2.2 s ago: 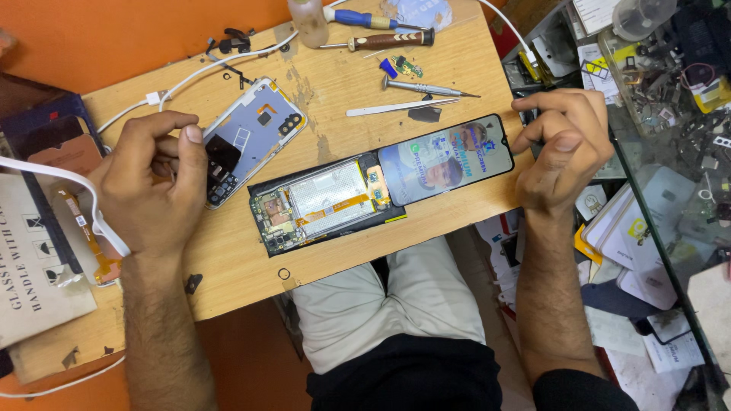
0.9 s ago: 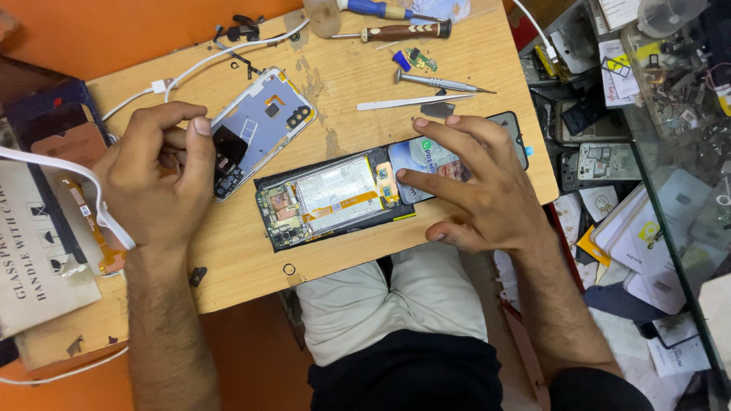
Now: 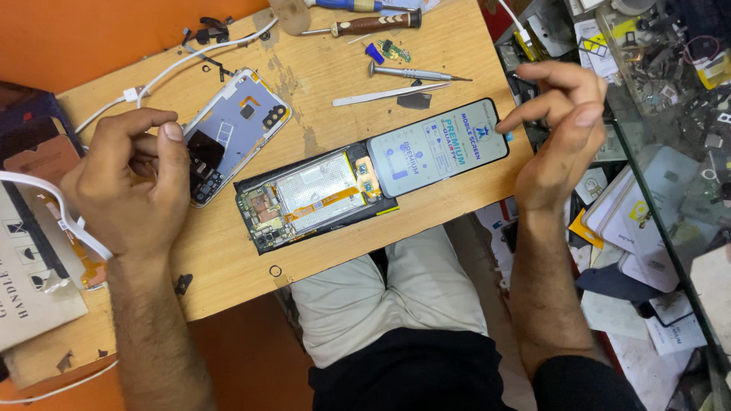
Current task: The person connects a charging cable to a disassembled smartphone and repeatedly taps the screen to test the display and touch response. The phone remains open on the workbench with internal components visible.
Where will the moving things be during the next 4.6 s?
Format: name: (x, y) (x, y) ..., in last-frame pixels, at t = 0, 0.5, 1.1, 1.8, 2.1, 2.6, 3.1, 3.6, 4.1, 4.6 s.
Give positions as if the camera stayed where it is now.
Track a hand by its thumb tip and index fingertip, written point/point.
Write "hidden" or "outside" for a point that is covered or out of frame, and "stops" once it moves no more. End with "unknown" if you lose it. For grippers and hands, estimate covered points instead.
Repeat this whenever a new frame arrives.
left hand: (165, 126)/(162, 127) (167, 126)/(164, 128) (171, 131)/(169, 133) (171, 131)/(170, 135) (168, 134)/(170, 134) (165, 136)/(167, 136) (166, 142)/(165, 138) (167, 134)/(167, 135) stops
right hand: (596, 120)/(503, 133) (527, 147)/(472, 139) (441, 229)/(411, 178) (500, 181)/(445, 159) (474, 193)/(432, 165) (524, 165)/(460, 147) (553, 145)/(483, 147) (514, 120)/(477, 138) (540, 135)/(470, 132) (505, 161)/(468, 149)

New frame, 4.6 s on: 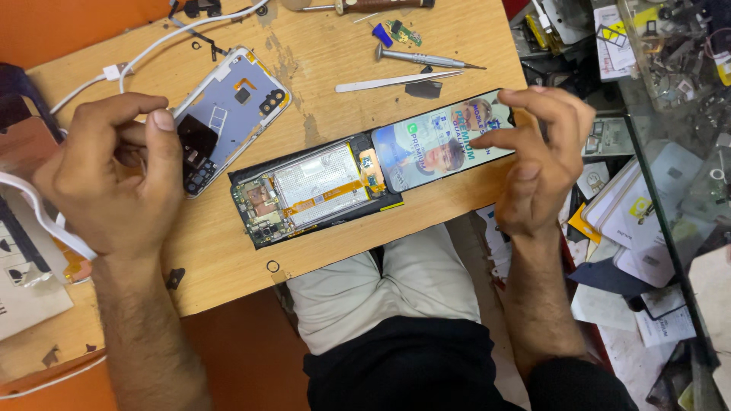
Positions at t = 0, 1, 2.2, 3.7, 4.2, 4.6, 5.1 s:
left hand: (150, 114)/(151, 116) (158, 113)/(155, 115) (156, 112)/(156, 115) (170, 112)/(161, 116) (192, 116)/(180, 115) (193, 118)/(179, 118) (197, 122)/(188, 116)
right hand: (527, 163)/(480, 143) (491, 188)/(454, 144) (602, 132)/(541, 136) (611, 143)/(539, 144) (592, 141)/(521, 130) (591, 138)/(521, 129) (512, 158)/(484, 118)

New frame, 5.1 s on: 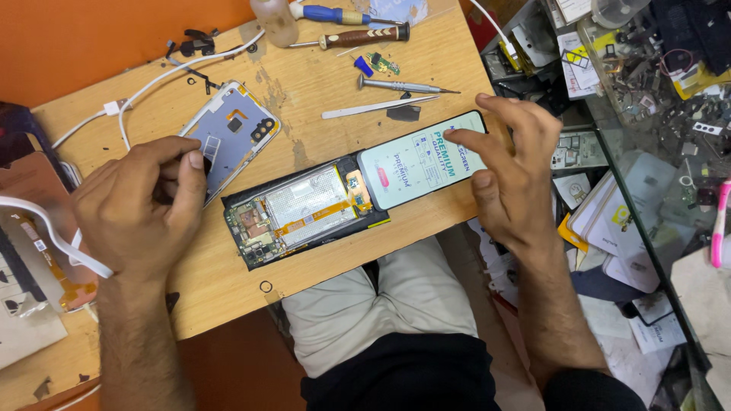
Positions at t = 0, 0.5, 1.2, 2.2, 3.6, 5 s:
right hand: (478, 170)/(455, 138) (455, 192)/(424, 149) (467, 219)/(423, 176) (446, 233)/(410, 185) (443, 198)/(405, 164) (461, 177)/(422, 147)

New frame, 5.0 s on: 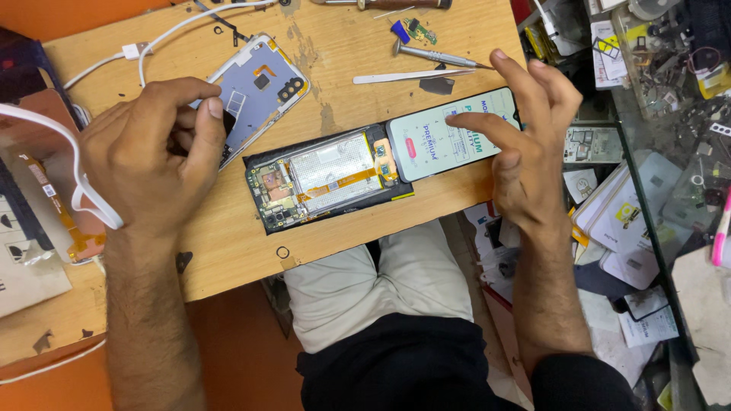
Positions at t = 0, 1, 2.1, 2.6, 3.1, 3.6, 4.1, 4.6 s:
left hand: (205, 96)/(204, 97) (210, 97)/(205, 99) (215, 97)/(210, 100) (229, 98)/(222, 103) (233, 99)/(226, 102) (230, 100)/(223, 103) stops
right hand: (506, 156)/(455, 125) (469, 171)/(431, 129) (469, 216)/(424, 168) (465, 221)/(421, 167) (465, 219)/(419, 169) (462, 221)/(419, 169) (459, 221)/(419, 170) (447, 213)/(414, 156)

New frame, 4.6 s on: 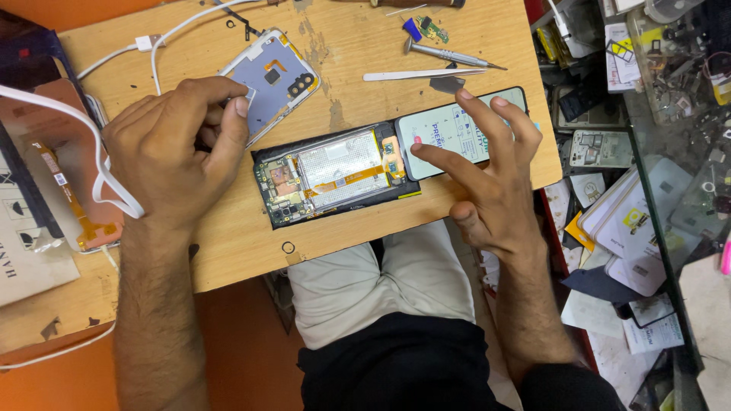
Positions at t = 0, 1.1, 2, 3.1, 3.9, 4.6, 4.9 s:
left hand: (238, 94)/(232, 101) (391, 218)/(388, 182) (403, 213)/(400, 179) (396, 215)/(391, 181) stops
right hand: (454, 211)/(421, 154) (508, 178)/(507, 156) (480, 171)/(483, 148) (420, 181)/(412, 145) (491, 175)/(478, 148) (485, 161)/(474, 139) (483, 166)/(476, 143)

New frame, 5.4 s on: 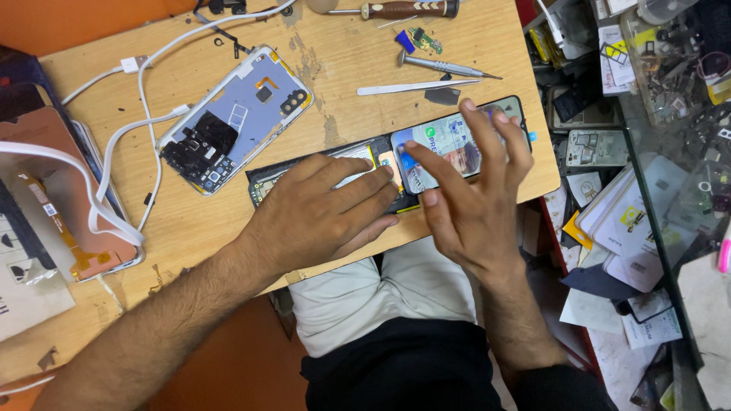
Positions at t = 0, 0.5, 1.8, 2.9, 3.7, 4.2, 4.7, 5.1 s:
right hand: (432, 184)/(416, 149) (490, 184)/(478, 160) (523, 183)/(507, 154) (462, 179)/(448, 143) (444, 170)/(432, 136) (438, 171)/(421, 135) (458, 167)/(453, 132) (502, 150)/(499, 117)

